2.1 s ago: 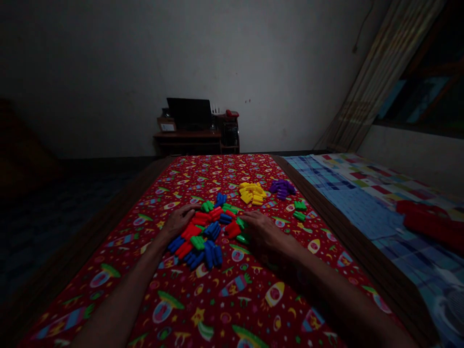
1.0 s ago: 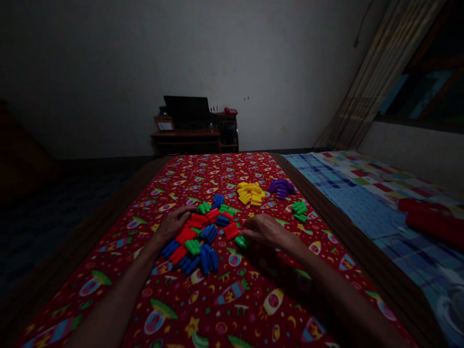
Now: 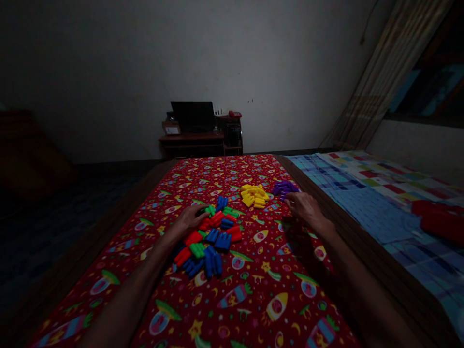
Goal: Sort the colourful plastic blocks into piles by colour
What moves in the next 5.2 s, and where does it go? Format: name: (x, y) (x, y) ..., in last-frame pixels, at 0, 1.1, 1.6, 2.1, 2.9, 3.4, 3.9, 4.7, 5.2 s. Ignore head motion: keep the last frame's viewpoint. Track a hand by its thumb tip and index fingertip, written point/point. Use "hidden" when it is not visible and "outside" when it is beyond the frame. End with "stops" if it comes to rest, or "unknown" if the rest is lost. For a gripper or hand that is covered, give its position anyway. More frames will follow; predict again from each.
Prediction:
green plastic block: (210, 211) (246, 232) (245, 231) (286, 201) hidden hidden hidden hidden hidden
left hand: (210, 213)/(210, 209) (244, 233)/(243, 224) (242, 230)/(242, 220) (236, 220)/(239, 214) (203, 225)/(206, 218) (208, 225)/(213, 217) (214, 226)/(219, 219) (213, 234)/(219, 230) (205, 235)/(211, 227)
right hand: (287, 202)/(286, 206) (311, 209)/(315, 210) (287, 201)/(292, 210) (288, 202)/(292, 210) (261, 217)/(257, 216) (255, 214)/(253, 215) (287, 209)/(283, 206) (266, 218)/(266, 223) (238, 218)/(240, 222)

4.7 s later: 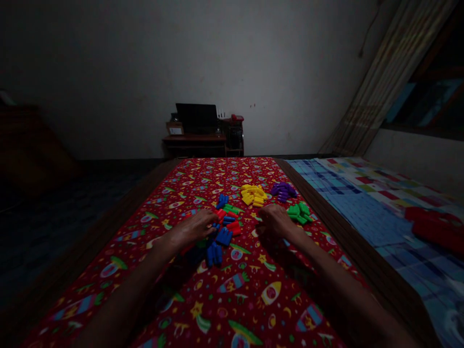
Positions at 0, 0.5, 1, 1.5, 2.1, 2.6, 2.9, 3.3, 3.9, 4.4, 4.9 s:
green plastic block: (232, 210) (234, 208) (265, 216) (296, 210) hidden hidden hidden hidden hidden hidden hidden
green plastic block: hidden hidden (229, 221) (234, 223) (268, 208) (290, 210) hidden hidden hidden hidden hidden
green plastic block: hidden hidden hidden hidden hidden hidden (201, 239) (213, 228) (232, 234) (290, 198) (301, 206)
left hand: (214, 228)/(219, 224) (206, 228)/(212, 222) (231, 226)/(229, 224) (235, 228)/(238, 223) (242, 229)/(244, 218) (233, 233)/(238, 227) (198, 245)/(209, 233) (216, 231)/(216, 229) (228, 235)/(230, 235) (202, 235)/(205, 227) (205, 237)/(210, 230)
right hand: (264, 215)/(263, 220) (237, 214)/(240, 219) (266, 218)/(265, 217) (303, 204)/(301, 202) (270, 210)/(272, 216) (308, 204)/(305, 204) (296, 199)/(293, 202) (256, 227)/(253, 227) (244, 242)/(239, 236) (294, 197)/(290, 199) (310, 207)/(303, 205)

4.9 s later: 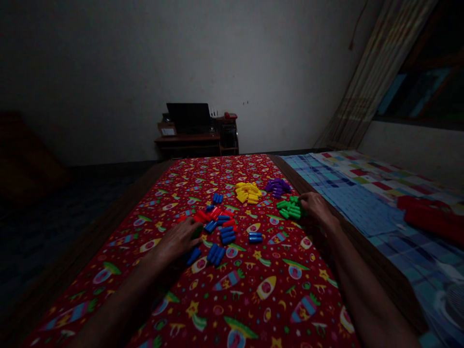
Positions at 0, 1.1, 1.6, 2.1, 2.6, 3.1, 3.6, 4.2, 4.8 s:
red plastic block: (229, 223) (229, 223) (229, 223) (229, 223) (229, 224) (234, 230) (259, 217) (260, 220) hidden
red plastic block: hidden hidden hidden hidden (212, 226) (205, 228) (207, 227) (223, 232) (252, 213)
red plastic block: hidden (180, 247) (180, 247) (184, 250) (188, 254) hidden hidden hidden (186, 261)
blue plastic block: (255, 238) (255, 238) (255, 238) (226, 238) (237, 238) (240, 242) stops
blue plastic block: (218, 198) (218, 198) (218, 198) (218, 198) (222, 218) stops
blue plastic block: (193, 256) (193, 256) (193, 256) (197, 259) (201, 261) stops
left hand: (199, 237)/(204, 230) (197, 211)/(200, 211) (179, 212)/(183, 208) unknown
right hand: (303, 202)/(297, 200) (293, 196)/(292, 199) (270, 205)/(269, 209) (224, 226)/(223, 210) (235, 215)/(229, 210) (237, 222)/(233, 221) (259, 208)/(255, 201) (226, 242)/(221, 229) (254, 218)/(252, 206)

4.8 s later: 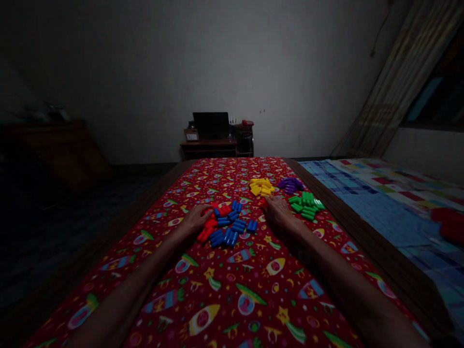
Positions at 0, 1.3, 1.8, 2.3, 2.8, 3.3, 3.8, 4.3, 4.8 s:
red plastic block: (208, 212) (215, 207) (215, 202) (243, 204) (271, 204) hidden hidden hidden hidden
red plastic block: (211, 223) (211, 223) (211, 223) (211, 223) (211, 223) (215, 215) (255, 209) (267, 204) hidden
red plastic block: hidden hidden hidden hidden hidden (203, 219) (209, 211) (214, 204) (258, 201)
left hand: (212, 211)/(214, 209) (213, 210)/(214, 206) (219, 206)/(218, 197) (244, 205)/(243, 199) (210, 225)/(215, 217) (216, 209)/(218, 210) (221, 213)/(222, 209) (217, 210)/(218, 203) (234, 213)/(237, 205)

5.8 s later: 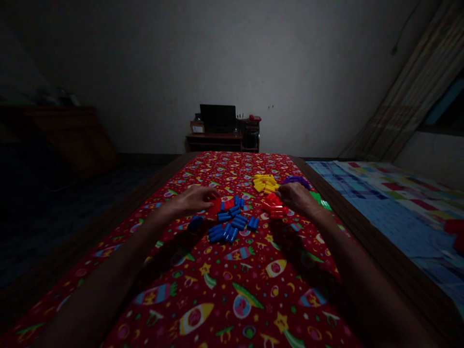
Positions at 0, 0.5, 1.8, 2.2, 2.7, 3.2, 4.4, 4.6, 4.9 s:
red plastic block: (215, 206) (260, 192) hidden hidden hidden hidden hidden hidden hidden
red plastic block: (229, 205) (229, 203) (270, 196) (272, 200) hidden hidden hidden hidden hidden
blue plastic block: (253, 223) (253, 223) (253, 223) (253, 223) (253, 223) (253, 223) (251, 223) (278, 226) (300, 231)
blue plastic block: hidden hidden hidden (211, 212) (214, 213) (214, 212) (216, 211) (217, 204) (215, 203)
left hand: (215, 208)/(220, 202) (239, 206)/(240, 193) (239, 198)/(241, 195) (222, 197)/(225, 196) (208, 222)/(215, 210) (210, 221)/(216, 210) (216, 214)/(217, 210) (219, 207)/(217, 206) (217, 208)/(213, 209)
right hand: (277, 195)/(280, 202) (266, 194)/(270, 202) (272, 190)/(268, 191) (280, 193)/(276, 193) (266, 220)/(264, 221) (283, 227)/(282, 226) (255, 230)/(250, 221) (276, 230)/(271, 221) (299, 231)/(295, 227)

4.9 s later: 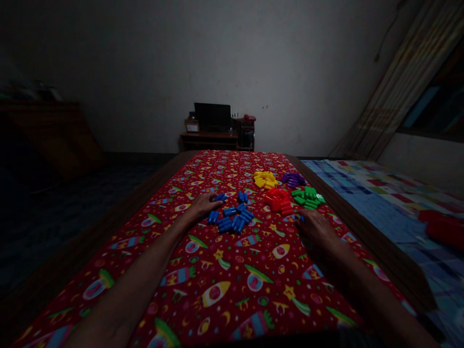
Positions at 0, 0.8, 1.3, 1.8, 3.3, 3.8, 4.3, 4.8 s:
blue plastic block: (246, 216) (246, 219) (300, 221) (299, 219) (299, 219) (299, 219) (299, 219) hidden
blue plastic block: (238, 224) (238, 224) (238, 224) (238, 224) (309, 225) stops
blue plastic block: (241, 208) (241, 208) (241, 208) (241, 208) (241, 208) (241, 208) (240, 210) (269, 224)
right hand: (298, 220)/(294, 217) (248, 225)/(241, 217) (300, 225)/(297, 221) (256, 232)/(253, 228) (315, 222)/(312, 223) (289, 207)/(289, 212) (243, 218)/(238, 215) (272, 229)/(265, 222)

